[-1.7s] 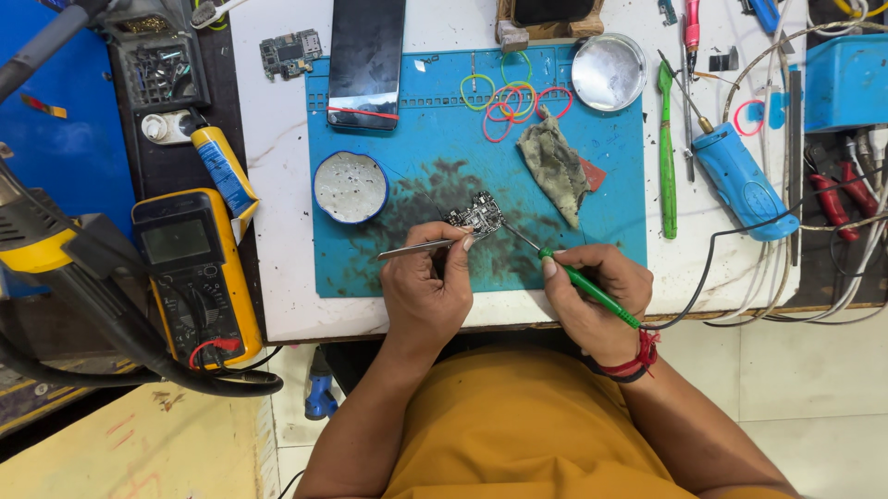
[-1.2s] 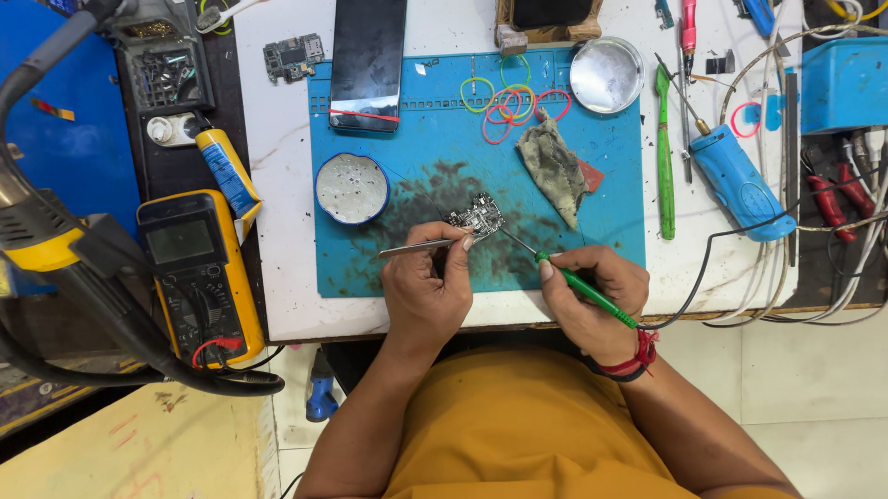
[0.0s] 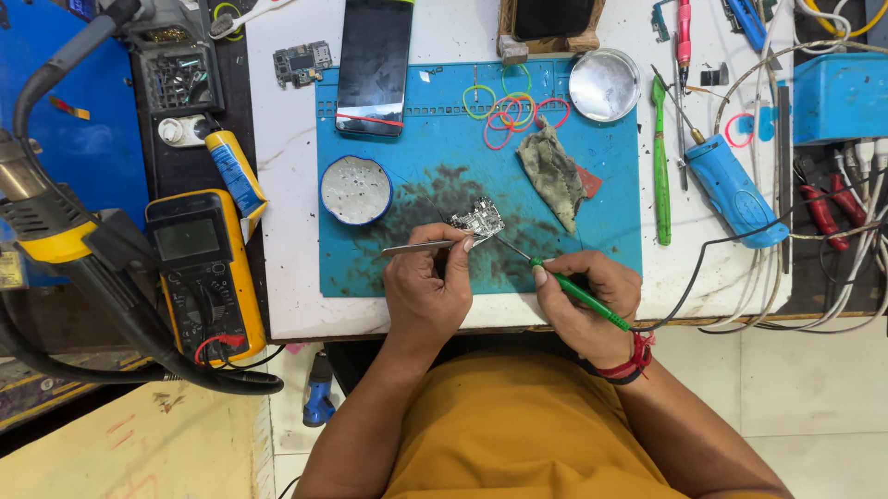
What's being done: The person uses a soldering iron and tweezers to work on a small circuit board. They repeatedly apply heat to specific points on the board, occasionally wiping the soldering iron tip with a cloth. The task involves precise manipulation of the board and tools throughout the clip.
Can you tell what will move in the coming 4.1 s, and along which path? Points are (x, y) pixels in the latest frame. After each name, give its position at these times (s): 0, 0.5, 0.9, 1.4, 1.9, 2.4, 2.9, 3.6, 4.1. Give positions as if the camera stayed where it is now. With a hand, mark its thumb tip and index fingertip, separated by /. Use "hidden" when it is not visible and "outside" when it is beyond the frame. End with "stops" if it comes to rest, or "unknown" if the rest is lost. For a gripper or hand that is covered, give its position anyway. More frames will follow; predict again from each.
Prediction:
green-handled soldering iron: (562, 281) (563, 280) (565, 280) (567, 279) (556, 284) (560, 269) stops
left hand: (467, 238)/(460, 234) (466, 237)/(461, 234) (467, 239)/(460, 235) (466, 239)/(459, 235) (455, 238)/(443, 226) (460, 233)/(450, 225) (466, 234)/(459, 230) stops
right hand: (540, 269)/(551, 265) (542, 269)/(552, 264) (545, 270)/(555, 266) (547, 268)/(556, 263) (539, 277)/(546, 263) (548, 265)/(542, 240) (537, 254)/(547, 249) stops

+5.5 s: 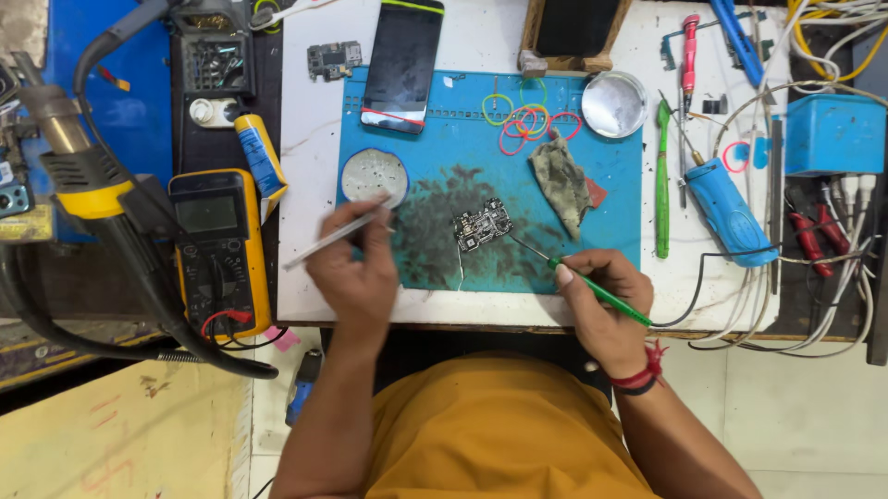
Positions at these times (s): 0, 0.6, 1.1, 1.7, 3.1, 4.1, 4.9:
green-handled soldering iron: (580, 279) (568, 284) (572, 281) (567, 270) (560, 266) stops
metal tweezers: (339, 233) (333, 216) (354, 232) (441, 233) stops
left hand: (384, 212)/(377, 202) (374, 197)/(365, 192) (398, 217)/(388, 211) (474, 226)/(472, 219) stops
right hand: (563, 269)/(567, 263) (555, 275)/(561, 268) (560, 272)/(565, 262) (546, 257)/(555, 251) stops

